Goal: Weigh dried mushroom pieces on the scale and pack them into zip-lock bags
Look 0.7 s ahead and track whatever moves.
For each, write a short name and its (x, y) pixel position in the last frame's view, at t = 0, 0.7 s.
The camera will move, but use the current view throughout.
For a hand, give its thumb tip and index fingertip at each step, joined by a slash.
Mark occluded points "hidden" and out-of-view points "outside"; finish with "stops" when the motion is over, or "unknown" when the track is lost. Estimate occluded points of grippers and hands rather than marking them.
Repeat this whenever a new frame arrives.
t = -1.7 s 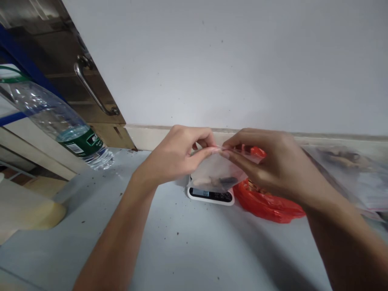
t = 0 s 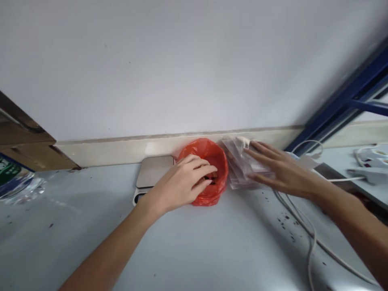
left hand: (207, 179)/(215, 174) (144, 192)/(146, 200)
right hand: (250, 168)/(242, 151) (194, 174)/(202, 187)

